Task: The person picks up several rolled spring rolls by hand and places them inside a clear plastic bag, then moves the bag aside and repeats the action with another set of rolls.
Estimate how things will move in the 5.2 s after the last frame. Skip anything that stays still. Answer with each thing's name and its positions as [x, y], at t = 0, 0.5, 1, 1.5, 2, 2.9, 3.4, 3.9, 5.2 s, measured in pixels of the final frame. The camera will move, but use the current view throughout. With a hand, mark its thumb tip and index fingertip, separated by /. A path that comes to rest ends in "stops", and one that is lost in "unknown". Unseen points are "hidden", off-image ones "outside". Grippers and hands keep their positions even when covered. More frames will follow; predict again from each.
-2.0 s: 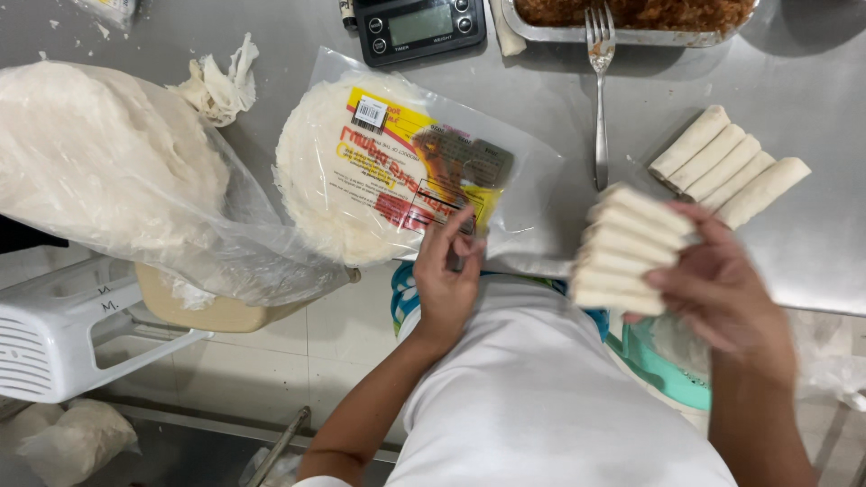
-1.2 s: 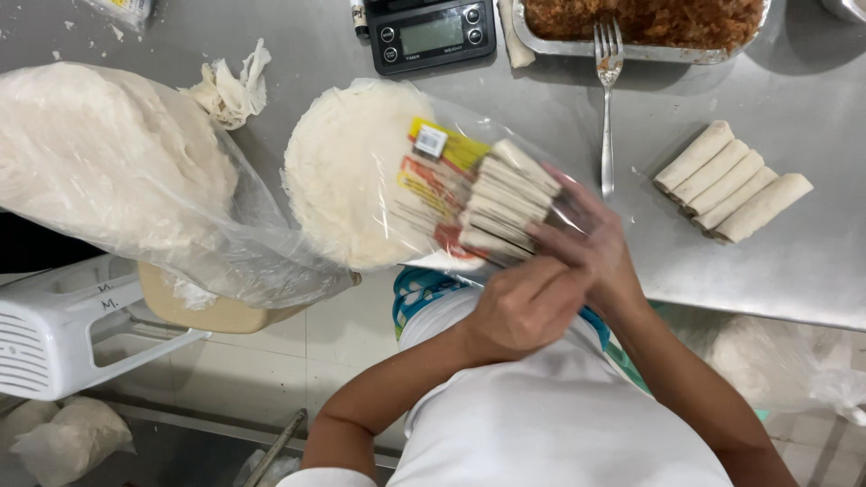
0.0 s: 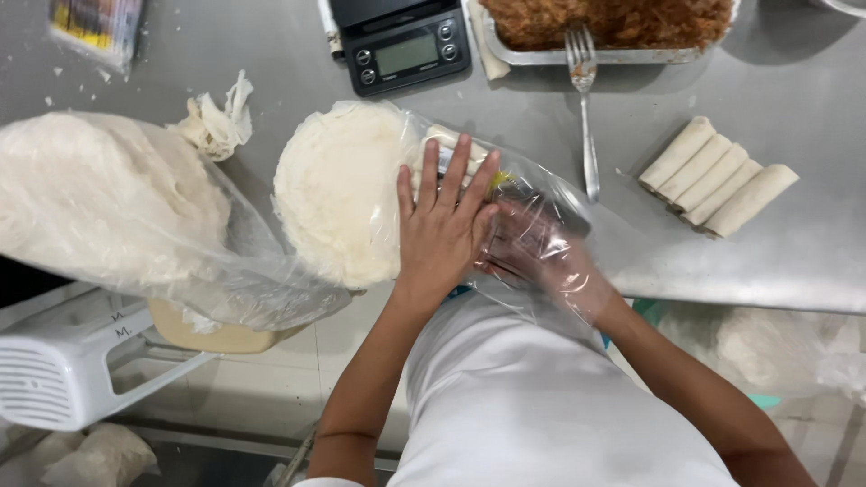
clear printed plastic bag: [498, 216] [515, 219] [515, 219] [515, 219] [515, 219] [515, 219] [515, 219] [497, 249] [529, 214]
bunch of three spring rolls: [733, 187] [746, 186] [773, 192] [777, 199] [811, 211] [794, 227] [715, 312] [549, 267] [506, 253]
left hand: [497, 205]/[497, 154] [692, 169]/[702, 125] [752, 206]/[762, 170] [755, 218]/[761, 166] [764, 247]/[793, 197] [754, 252]/[779, 187] [677, 336]/[738, 279] [612, 326]/[654, 312] [526, 312]/[527, 303]
right hand: [512, 278]/[490, 251] [758, 197]/[789, 168] [765, 223]/[798, 166] [768, 218]/[812, 153] [810, 199]/[794, 164] [789, 198]/[774, 170] [736, 317]/[735, 270] [589, 279]/[579, 241] [537, 281]/[528, 228]

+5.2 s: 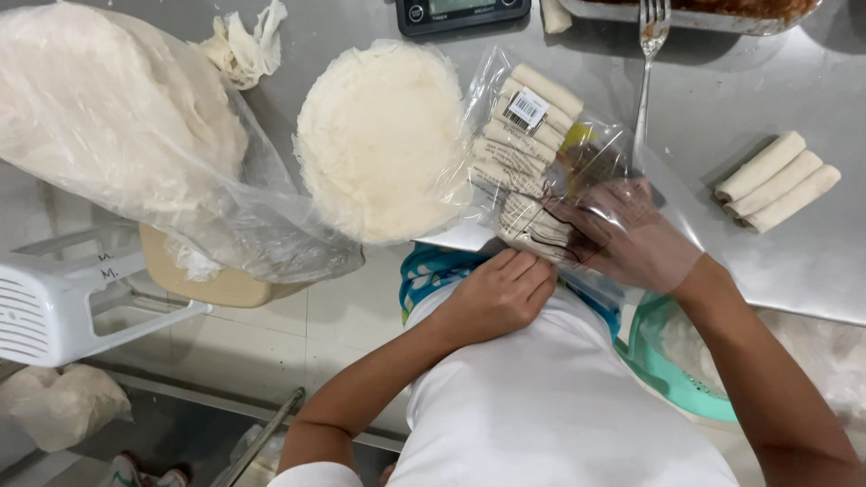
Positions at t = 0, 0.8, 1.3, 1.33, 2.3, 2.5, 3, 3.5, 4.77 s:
clear printed plastic bag: [575, 183] [548, 193] [558, 192] [560, 192] [570, 187] [571, 186] [576, 182] [590, 181] [591, 145]
bunch of six spring rolls: [525, 129] [525, 129] [533, 136] [534, 135] [551, 128] [551, 128] [551, 123] [555, 119] [533, 122]
bunch of three spring rolls: [536, 227] [489, 228] [493, 222] [493, 220] [501, 203] [499, 199] [508, 191] hidden [469, 183]
small bunch of spring rolls: [778, 183] [778, 183] [778, 183] [778, 183] [778, 183] [778, 183] [778, 183] [778, 183] outside
left hand: [557, 285]/[556, 278] [445, 198]/[452, 177] [427, 165]/[437, 160] [429, 160]/[437, 155] [459, 161]/[453, 134] [474, 168]/[472, 156] [514, 177]/[521, 128] [563, 191]/[610, 140] [848, 249]/outside
right hand: [563, 261]/[562, 204] [531, 278]/[517, 220] [522, 277]/[486, 207] [521, 280]/[484, 210] [537, 266]/[526, 217] [517, 252]/[504, 203] [540, 255]/[528, 209] [752, 277]/[725, 259] outside

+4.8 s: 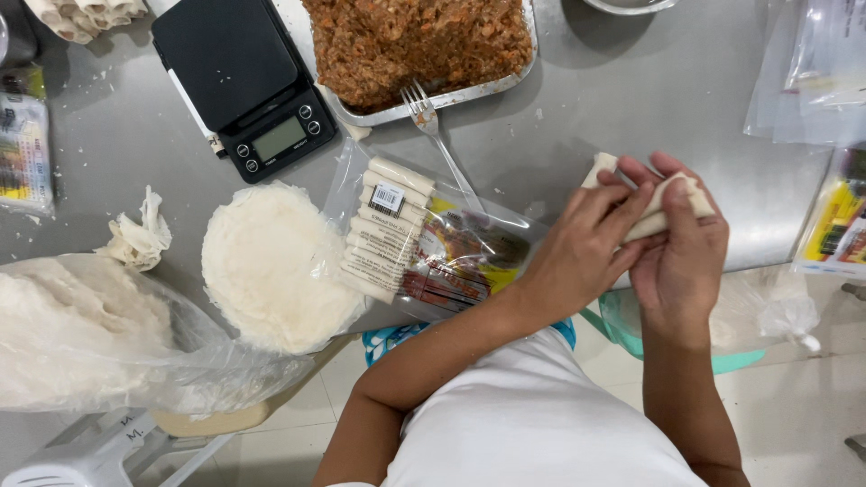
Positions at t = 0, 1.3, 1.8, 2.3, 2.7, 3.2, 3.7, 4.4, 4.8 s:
small bunch of spring rolls: [656, 203] [736, 216] [737, 203] [741, 206] [783, 215] [761, 111] [710, 218] [700, 215] [711, 223]
large stack of spring rolls: hidden hidden hidden hidden [747, 173] [642, 141] stops
single spring roll: hidden hidden hidden hidden hidden hidden [636, 132] [624, 129] [678, 187]
right hand: [678, 179]/[657, 160] [751, 181]/[782, 166] [752, 169]/[783, 149] [758, 172]/[787, 154] [801, 180]/[821, 161] [735, 123]/[722, 101] [690, 197]/[696, 178] [708, 192]/[699, 164] [694, 192]/[714, 163]

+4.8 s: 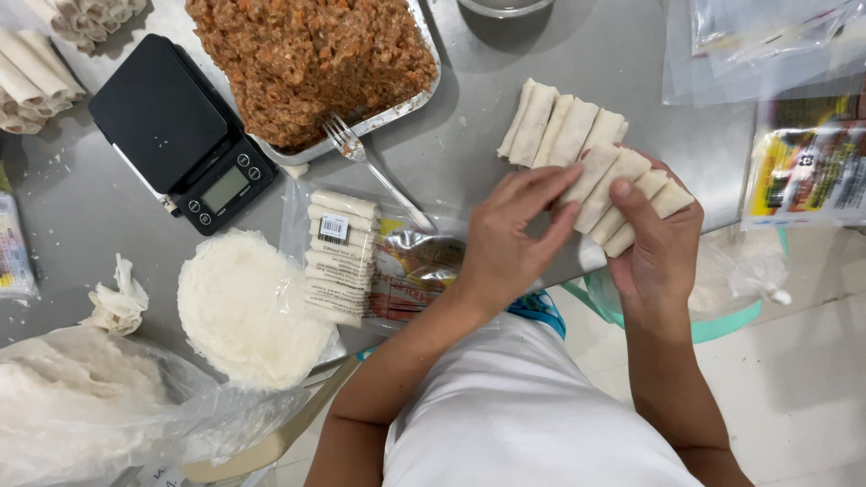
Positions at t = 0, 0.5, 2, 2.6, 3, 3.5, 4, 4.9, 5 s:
small bunch of spring rolls: [633, 203] [645, 193] [622, 225] [599, 249] [621, 229] [617, 215] [599, 186] [575, 227] [562, 235]
single spring roll: hidden [567, 134] [558, 225] [542, 217] [513, 219] stops
single spring roll: [587, 176] [612, 178] [586, 217] [565, 226] [586, 211] [579, 196] [561, 170] [552, 204] [543, 215]
single spring roll: hidden hidden [529, 130] [529, 130] [529, 130] [534, 132] [515, 125] [536, 190] [528, 199]
left hand: [577, 206]/[579, 161] [568, 156]/[565, 110] [551, 225]/[573, 243] [543, 247]/[529, 196] [527, 177]/[528, 149] [519, 137]/[517, 104] [521, 117]/[518, 89] [524, 212]/[525, 170] [505, 216]/[518, 181]
right hand: [605, 178]/[622, 146] [625, 174]/[635, 143] [601, 220]/[602, 174] [571, 236]/[597, 190] [604, 216]/[625, 175] [594, 204]/[617, 158] [580, 174]/[601, 136] [560, 221]/[579, 173] [550, 229]/[560, 193]

